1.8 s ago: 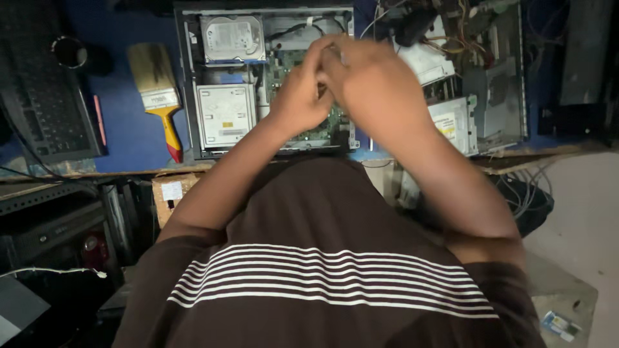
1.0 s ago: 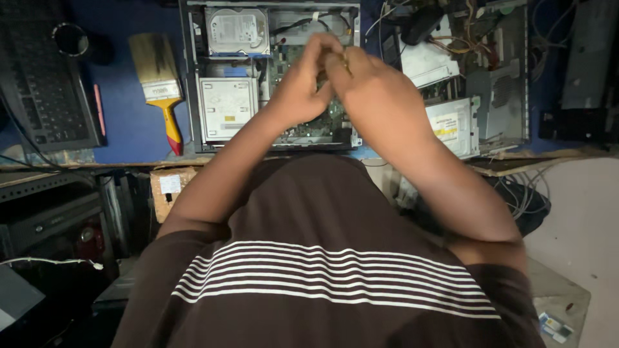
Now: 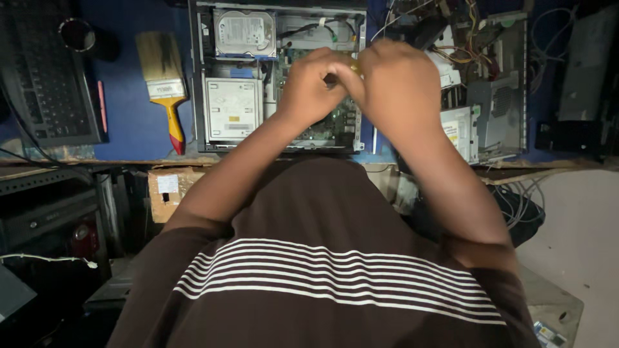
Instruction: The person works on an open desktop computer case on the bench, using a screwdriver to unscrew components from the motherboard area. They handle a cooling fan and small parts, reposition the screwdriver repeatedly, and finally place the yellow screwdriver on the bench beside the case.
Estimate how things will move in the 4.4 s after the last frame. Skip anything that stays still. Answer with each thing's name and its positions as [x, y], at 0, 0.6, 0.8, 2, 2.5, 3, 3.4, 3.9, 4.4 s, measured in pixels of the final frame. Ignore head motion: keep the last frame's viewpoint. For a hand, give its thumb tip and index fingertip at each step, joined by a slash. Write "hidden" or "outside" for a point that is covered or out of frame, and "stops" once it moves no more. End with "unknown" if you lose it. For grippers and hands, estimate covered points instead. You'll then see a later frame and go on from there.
yellow-handled screwdriver: [355, 67] [342, 68] [346, 66] [359, 70] [358, 65] hidden hidden hidden [341, 69]
left hand: [348, 81]/[354, 65] [343, 79]/[348, 60] [346, 78]/[349, 58] [349, 85]/[357, 61] [349, 79]/[355, 56] [350, 80]/[355, 57] [335, 87]/[340, 58] [333, 81]/[336, 75] [329, 87]/[335, 78]
right hand: [334, 67]/[361, 61] outside/[356, 334] outside/[407, 340] [337, 66]/[366, 63] [343, 53]/[375, 65] [333, 45]/[366, 55] [343, 69]/[357, 63] [345, 88]/[341, 69] [325, 64]/[361, 61]

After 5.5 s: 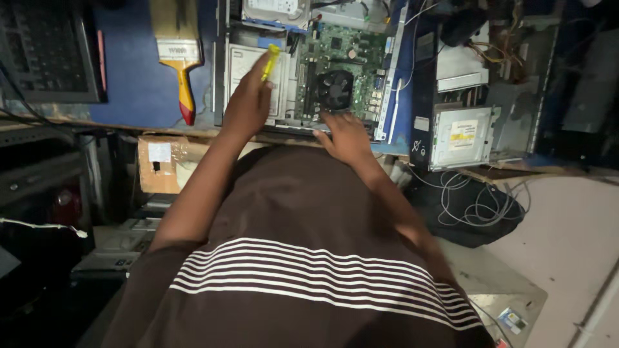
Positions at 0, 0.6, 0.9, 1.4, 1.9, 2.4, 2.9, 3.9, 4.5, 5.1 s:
yellow-handled screwdriver: [270, 64] [287, 69] [287, 72] [279, 49] stops
left hand: [270, 85]/[266, 55] [283, 92]/[289, 76] [284, 98]/[293, 77] [278, 82]/[284, 55] stops
right hand: [318, 132]/[326, 118] [328, 133]/[333, 117] [334, 129]/[338, 116] [355, 110]/[357, 109] [356, 112]/[357, 111] [344, 124]/[358, 118] [347, 114]/[356, 114] [351, 115]/[359, 118] [367, 108]/[367, 105] [365, 106]/[367, 104]

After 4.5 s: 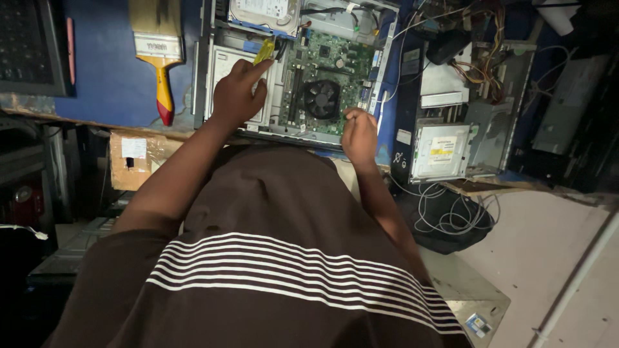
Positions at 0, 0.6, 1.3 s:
yellow-handled screwdriver: [264, 53] [264, 54] [235, 45]
left hand: [262, 84]/[270, 62] [262, 83]/[270, 62] [235, 69]/[223, 38]

